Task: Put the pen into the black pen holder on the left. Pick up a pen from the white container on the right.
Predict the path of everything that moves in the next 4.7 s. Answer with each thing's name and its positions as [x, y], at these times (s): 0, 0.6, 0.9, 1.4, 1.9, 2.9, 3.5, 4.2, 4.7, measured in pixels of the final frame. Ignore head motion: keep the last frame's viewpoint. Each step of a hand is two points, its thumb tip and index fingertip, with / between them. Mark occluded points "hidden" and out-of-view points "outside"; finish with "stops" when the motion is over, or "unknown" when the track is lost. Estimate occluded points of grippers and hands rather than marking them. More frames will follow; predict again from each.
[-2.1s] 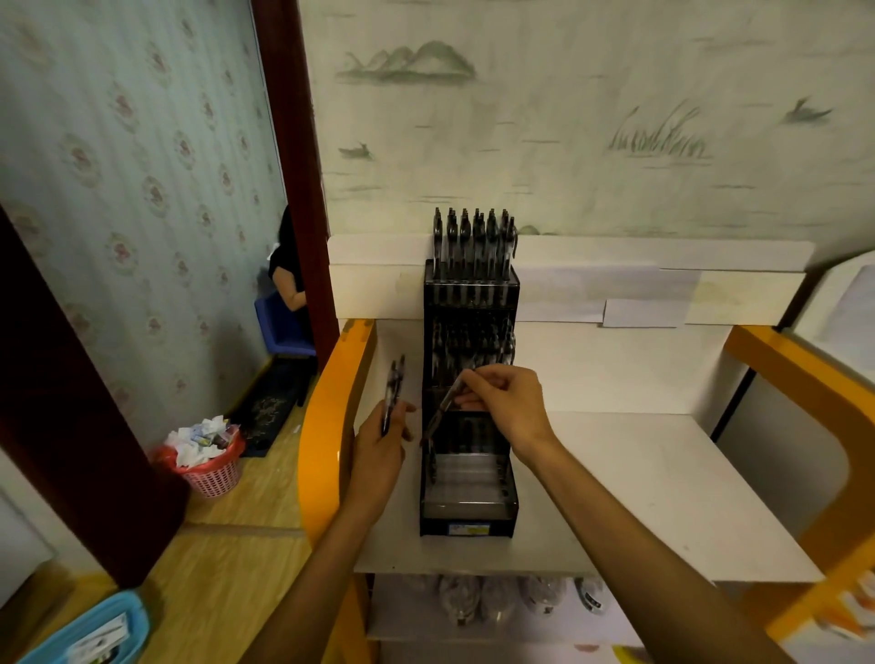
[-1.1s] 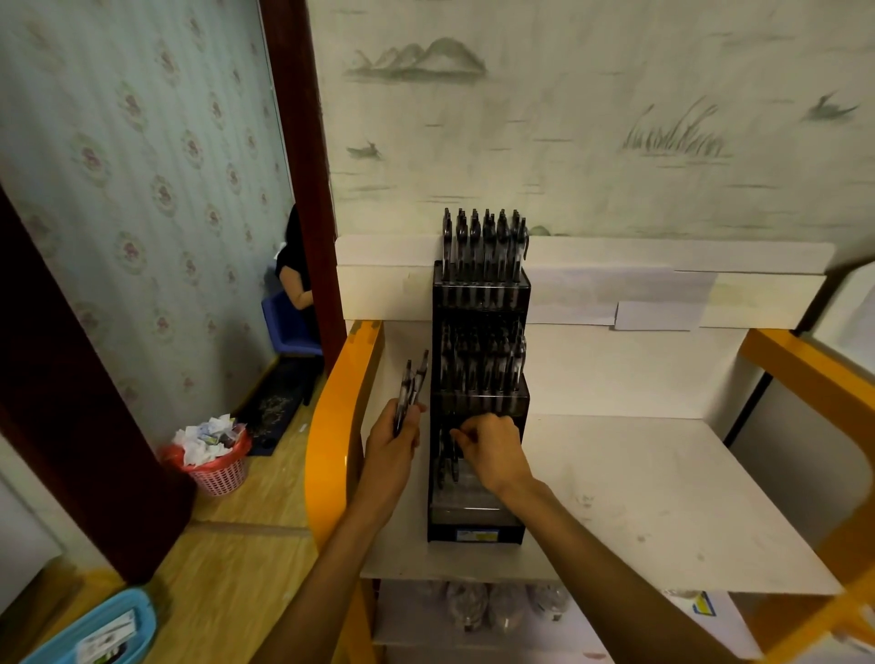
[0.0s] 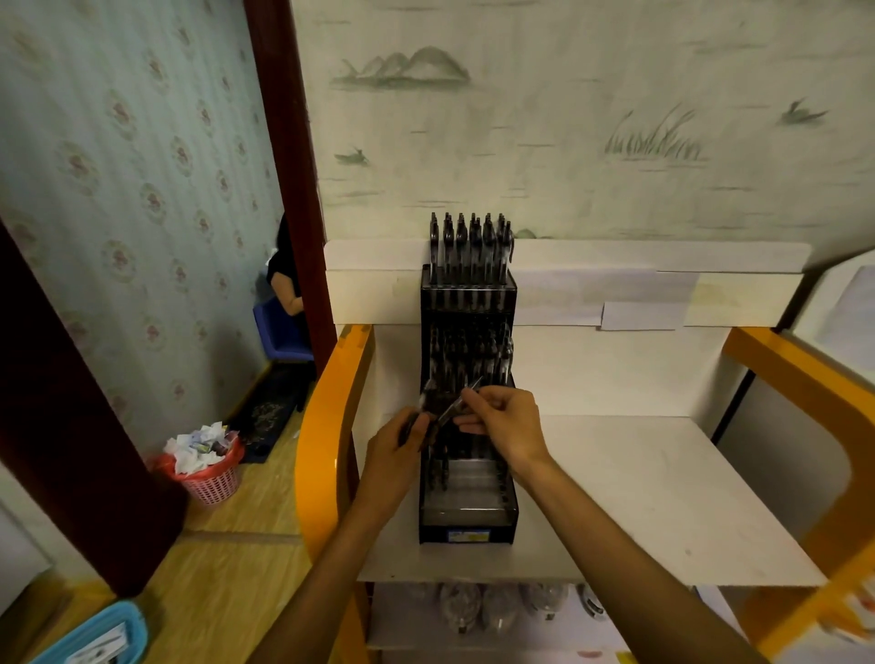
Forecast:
black gel pen: [455, 405] [460, 442] [459, 465] hidden hidden hidden hidden hidden hidden
black gel pen: [414, 415] [405, 404] [408, 402] [428, 414] [472, 428] [471, 466] hidden hidden hidden
left hand: [425, 417]/[437, 425] [411, 407]/[418, 415] [413, 409]/[416, 422] [433, 423]/[438, 429] [454, 447]/[449, 433] [450, 448]/[450, 431] [674, 468]/[672, 445] outside outside
right hand: [465, 392]/[459, 400] [468, 416]/[466, 429] [466, 443]/[471, 461] [462, 425]/[453, 424] [488, 408]/[481, 416] [477, 453]/[481, 456] [691, 470]/[684, 448] outside outside

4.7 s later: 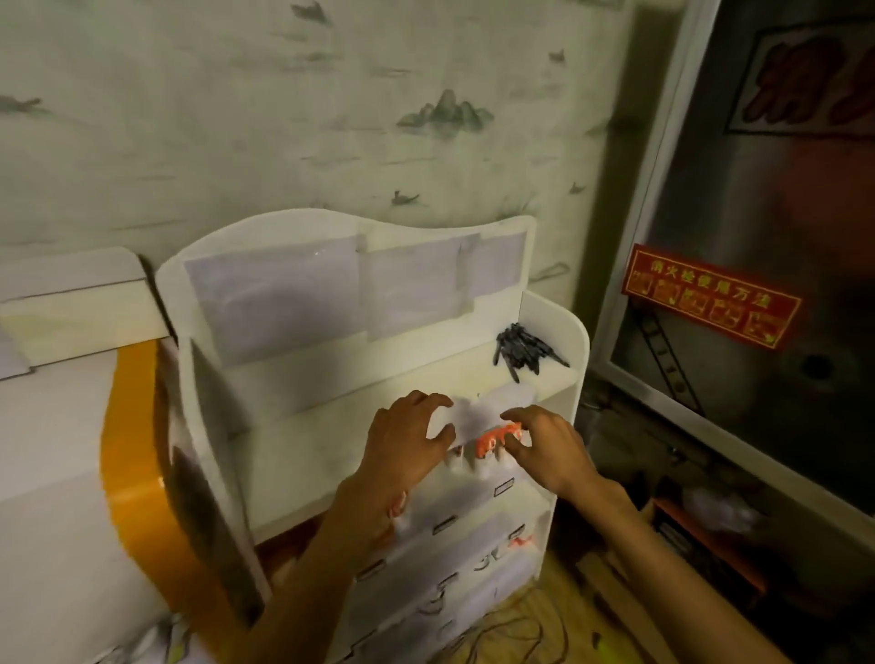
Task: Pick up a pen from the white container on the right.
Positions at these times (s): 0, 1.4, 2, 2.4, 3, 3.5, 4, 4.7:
bunch of black pens: hidden [508, 351] [492, 348] [501, 346] [494, 342] [465, 331] [467, 327] [450, 340]
left hand: [453, 422]/[452, 402] [512, 370]/[493, 345] [495, 355]/[485, 356] [518, 340]/[500, 356] [504, 344]/[497, 352] [480, 332]/[476, 337] [480, 320]/[476, 328] [463, 332]/[459, 338]
right hand: [504, 436]/[501, 414] [532, 332]/[524, 326] [528, 334]/[520, 328] [528, 330]/[519, 324] [527, 329]/[517, 324] [510, 333]/[500, 328] stops

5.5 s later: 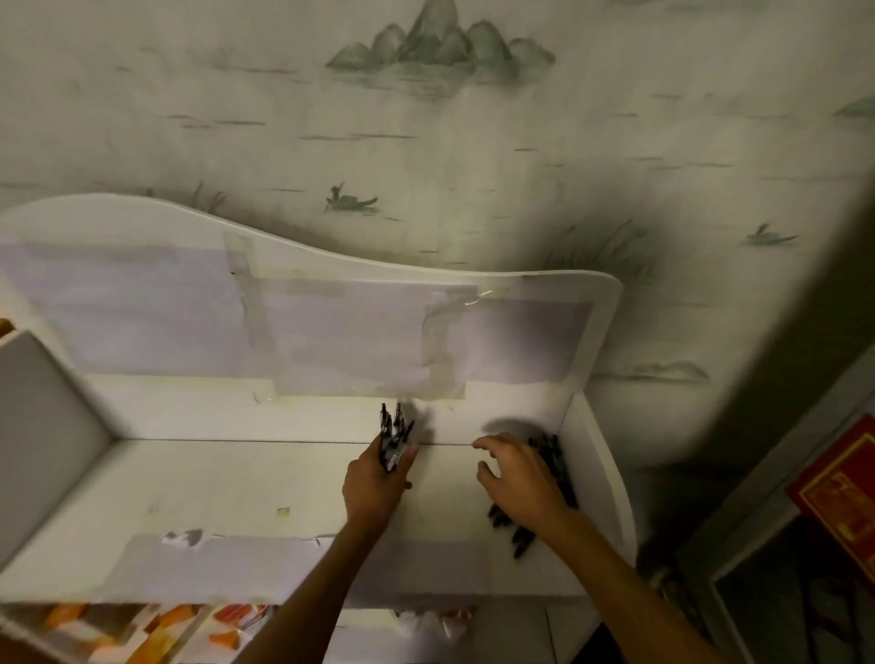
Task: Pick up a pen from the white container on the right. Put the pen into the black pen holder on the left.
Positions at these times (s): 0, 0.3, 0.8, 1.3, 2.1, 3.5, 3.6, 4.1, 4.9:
bunch of black pens: [394, 440] [331, 435] [102, 478] outside outside outside outside outside outside
left hand: [415, 443]/[404, 447] [360, 438]/[349, 468] [147, 486]/[139, 508] outside outside outside outside outside outside
right hand: [479, 460]/[473, 439] [419, 446]/[411, 428] [224, 466]/[217, 441] outside outside outside outside outside outside

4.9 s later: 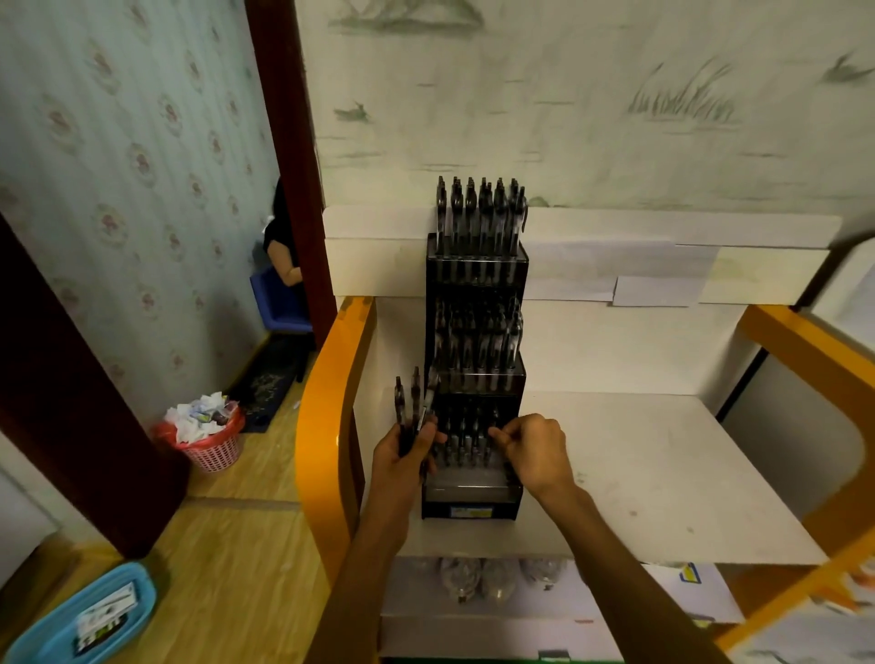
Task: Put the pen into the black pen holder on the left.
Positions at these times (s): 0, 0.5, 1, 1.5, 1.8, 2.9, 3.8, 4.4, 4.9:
bunch of black pens: [414, 409] [437, 430] [440, 433] [422, 422] [418, 417] [416, 432] [399, 414] [392, 405] [415, 419]
black gel pen: hidden [452, 423] [455, 428] [521, 396] [514, 412] hidden hidden hidden hidden
black gel pen: hidden hidden hidden hidden hidden [437, 424] [447, 413] [435, 447] hidden
left hand: [426, 425]/[433, 418] [455, 449]/[455, 433] [458, 453]/[454, 429] [428, 440]/[435, 435] [425, 436]/[432, 433] [430, 444]/[435, 436] [403, 424]/[413, 417] [400, 417]/[413, 421] [429, 424]/[433, 421]
right hand: [493, 427]/[500, 445] [462, 402]/[463, 404] [465, 405]/[466, 407] [528, 381]/[530, 379] [520, 391]/[517, 386] [451, 405]/[449, 410] [458, 395]/[458, 410] [438, 427]/[449, 448] [449, 390]/[447, 398]

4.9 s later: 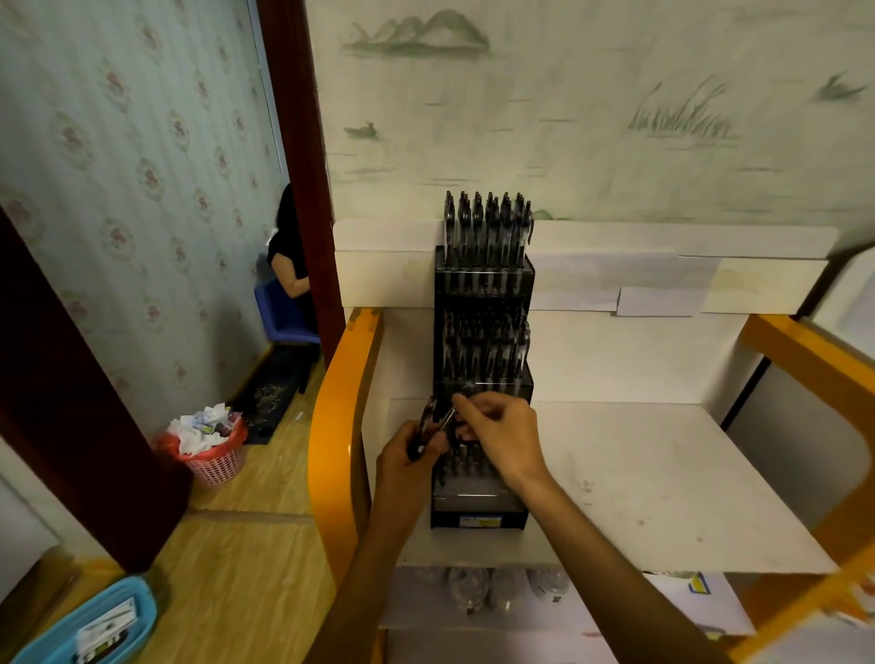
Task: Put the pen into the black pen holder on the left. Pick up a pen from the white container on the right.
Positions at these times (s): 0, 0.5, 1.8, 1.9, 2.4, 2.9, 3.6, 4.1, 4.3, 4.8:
black gel pen: [442, 422] [470, 428] [456, 462] hidden hidden hidden hidden hidden hidden hidden
black gel pen: hidden [409, 411] [420, 427] [424, 426] [451, 432] [479, 434] [477, 441] [470, 456] [472, 460] hidden
left hand: [439, 433]/[443, 430] [412, 421]/[425, 428] [422, 434]/[427, 447] [425, 434]/[430, 444] [454, 449]/[450, 442] [447, 437]/[444, 422] [447, 436]/[444, 421] [445, 438]/[444, 425] [456, 437]/[455, 420] [626, 442]/[626, 419]
right hand: [459, 399]/[457, 407] [479, 398]/[483, 420] [462, 441]/[470, 458] [468, 441]/[467, 449] [473, 406]/[468, 411] [484, 404]/[492, 422] [482, 413]/[484, 424] [478, 436]/[481, 447] [481, 440]/[485, 442] [640, 450]/[637, 428]

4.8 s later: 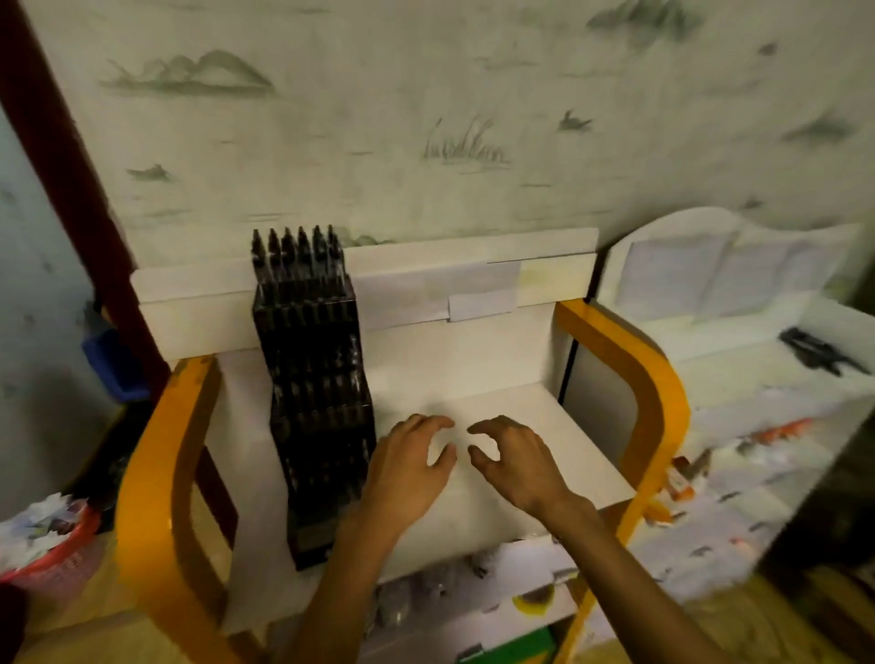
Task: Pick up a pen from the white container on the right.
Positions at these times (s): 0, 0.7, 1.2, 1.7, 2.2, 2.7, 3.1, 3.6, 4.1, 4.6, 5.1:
bunch of black pens: hidden hidden hidden hidden [815, 352] [815, 352] [813, 348] [801, 344] stops
left hand: [453, 441]/[453, 420] [843, 430]/[834, 407] outside outside [871, 350]/[851, 342] [824, 354]/[802, 356] [819, 351]/[798, 359] [799, 350]/[788, 356] [803, 344]/[768, 352] [811, 343]/[783, 354] [801, 348]/[780, 357]
right hand: [469, 444]/[468, 424] [872, 445]/[853, 425] outside outside outside [857, 344]/[845, 337] [845, 342]/[833, 336] stops

